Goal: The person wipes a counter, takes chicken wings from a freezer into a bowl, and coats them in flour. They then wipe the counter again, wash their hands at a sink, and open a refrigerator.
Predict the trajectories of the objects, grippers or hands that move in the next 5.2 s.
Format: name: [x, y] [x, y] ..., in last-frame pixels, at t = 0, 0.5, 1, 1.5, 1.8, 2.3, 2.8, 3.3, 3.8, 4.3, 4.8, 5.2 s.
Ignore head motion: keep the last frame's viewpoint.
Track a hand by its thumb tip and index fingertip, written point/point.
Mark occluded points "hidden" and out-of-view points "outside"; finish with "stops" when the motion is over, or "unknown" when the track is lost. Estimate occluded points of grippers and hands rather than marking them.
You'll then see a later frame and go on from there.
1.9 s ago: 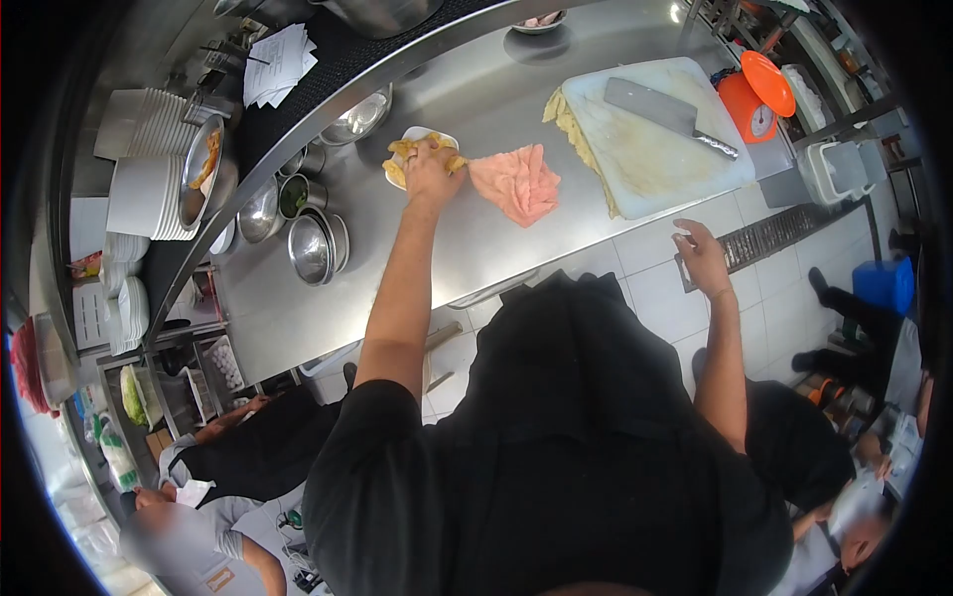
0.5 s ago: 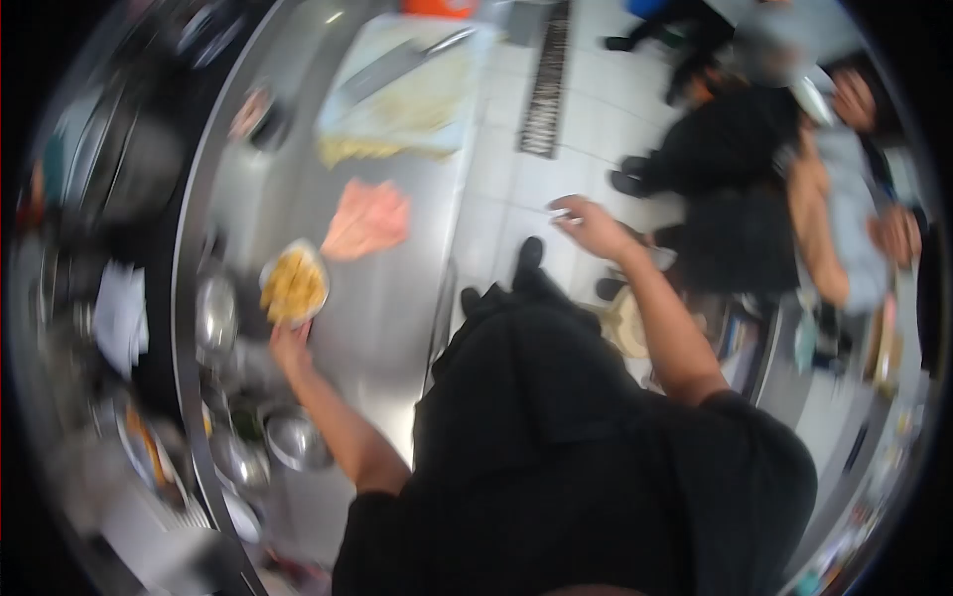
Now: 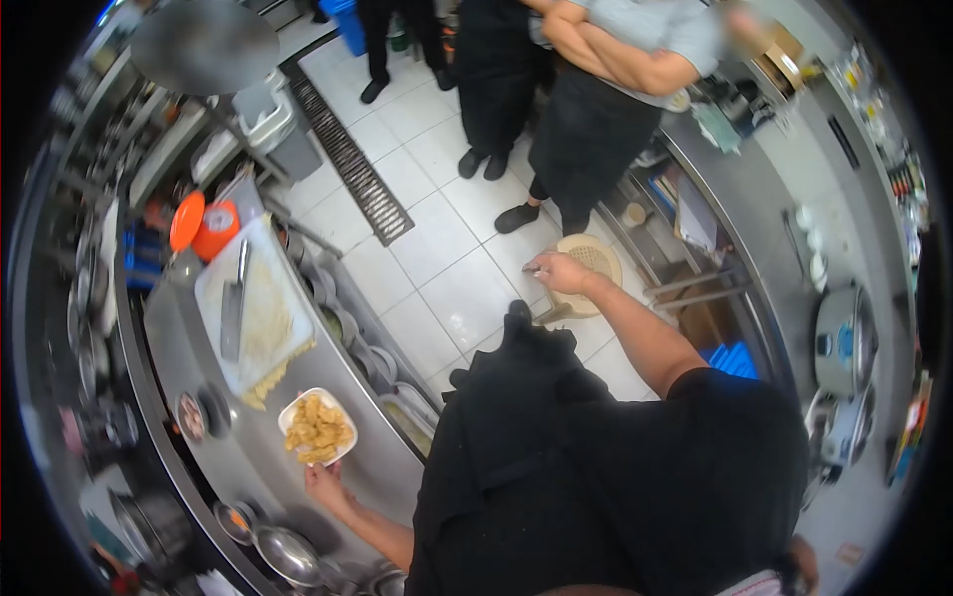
white bowl of fried food: [317, 426] [611, 201] [710, 167] [719, 142] hidden hidden hidden hidden hidden hidden hidden hidden
pink cloth: [311, 423] [311, 423] [311, 423] [311, 423] [311, 423] [307, 423] [268, 420] [215, 355] [158, 172] hidden hidden hidden
left hand: [316, 461]/[314, 452] [561, 206]/[564, 205] [689, 158]/[685, 161] [693, 196]/[697, 185] [522, 264]/[509, 262] [297, 429]/[282, 436] [268, 430]/[277, 422] [225, 363]/[214, 379] [201, 130]/[182, 133] [215, 66]/[210, 64] [278, 7]/[278, 10] [252, 18]/[249, 26]
right hand: [537, 277]/[534, 267] [655, 292]/[653, 287] [672, 370]/[673, 367] [659, 362]/[658, 361] [643, 290]/[641, 290] [411, 190]/[408, 189] [344, 175]/[342, 173] [309, 137]/[306, 138] [307, 99]/[309, 102] [381, 74]/[381, 79] [344, 29]/[346, 33] [318, 13]/[321, 16]

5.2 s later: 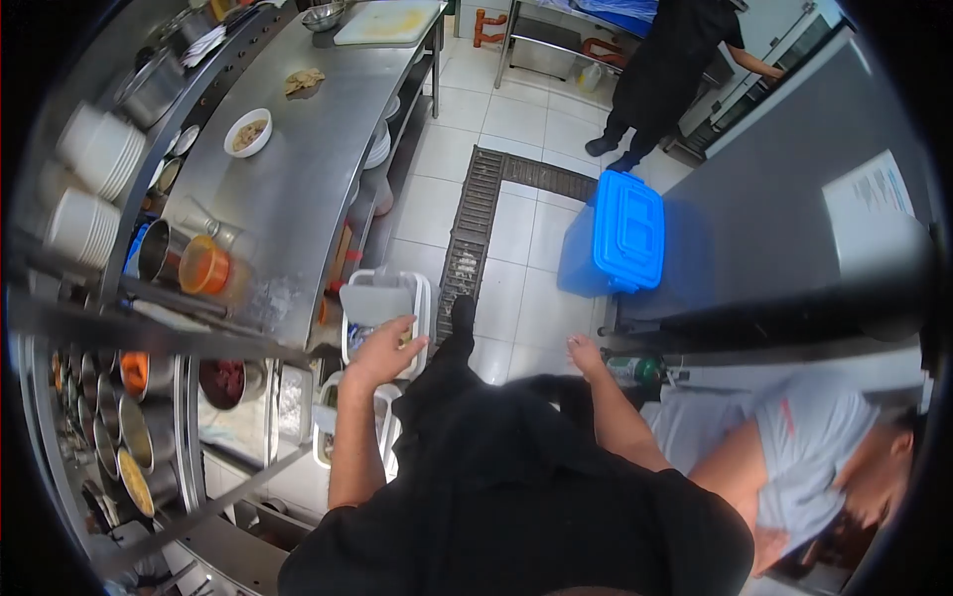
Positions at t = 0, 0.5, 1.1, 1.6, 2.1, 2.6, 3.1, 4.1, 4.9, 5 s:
left hand: [426, 340]/[411, 319] [508, 88]/[503, 81] [477, 147]/[463, 159] [508, 41]/[496, 38] outside outside outside outside [671, 14]/[666, 13] [677, 19]/[671, 19]
right hand: [566, 340]/[565, 340] [605, 330]/[604, 316] [615, 116]/[614, 119] [641, 32]/[640, 34] [676, 26]/[676, 27] [668, 20]/[675, 18] [662, 38]/[663, 38] [667, 26]/[666, 26] [674, 25]/[673, 24] [675, 26]/[673, 24]

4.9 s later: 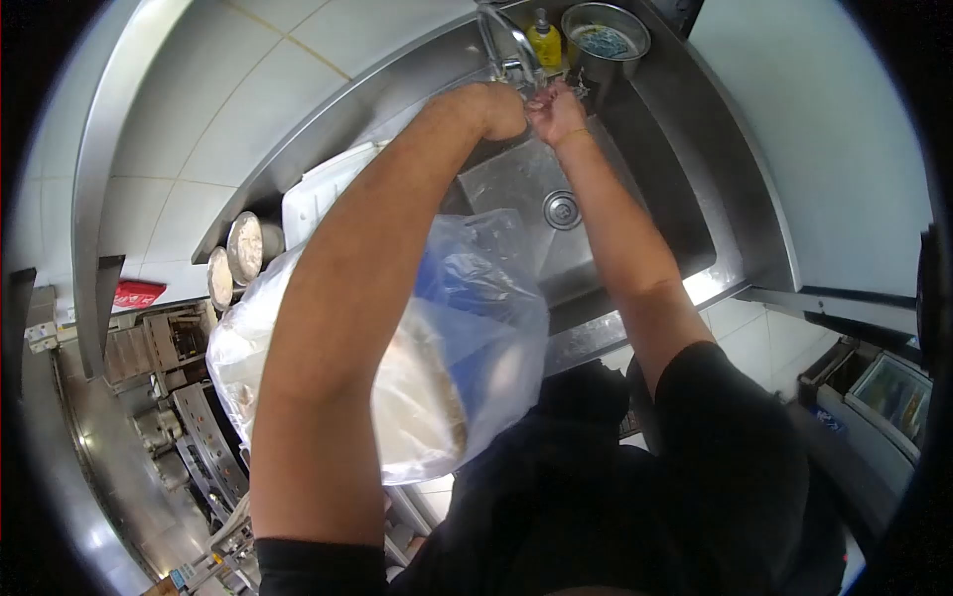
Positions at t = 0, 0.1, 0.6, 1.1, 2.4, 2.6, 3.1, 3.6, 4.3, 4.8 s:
solid freezer door: [788, 542] [788, 542] [788, 542] [788, 542] [788, 542] [788, 542] [788, 542] [788, 542] [794, 549] [824, 512]
left hand: [519, 130]/[498, 120] [551, 113]/[531, 110] [532, 92]/[535, 104] [531, 88]/[542, 97] [545, 110]/[543, 98] [528, 113]/[531, 112] [538, 151]/[538, 158] [629, 184]/[643, 195] [689, 325]/[678, 286] [685, 318]/[669, 279]
right hand: [550, 83]/[547, 84] [554, 83]/[546, 82] [562, 107]/[546, 105] [550, 113]/[543, 92] [542, 99]/[532, 96] [541, 113]/[528, 105] [528, 68]/[523, 66] [630, 184]/[620, 190] [754, 427]/[757, 428] [740, 424]/[739, 432]

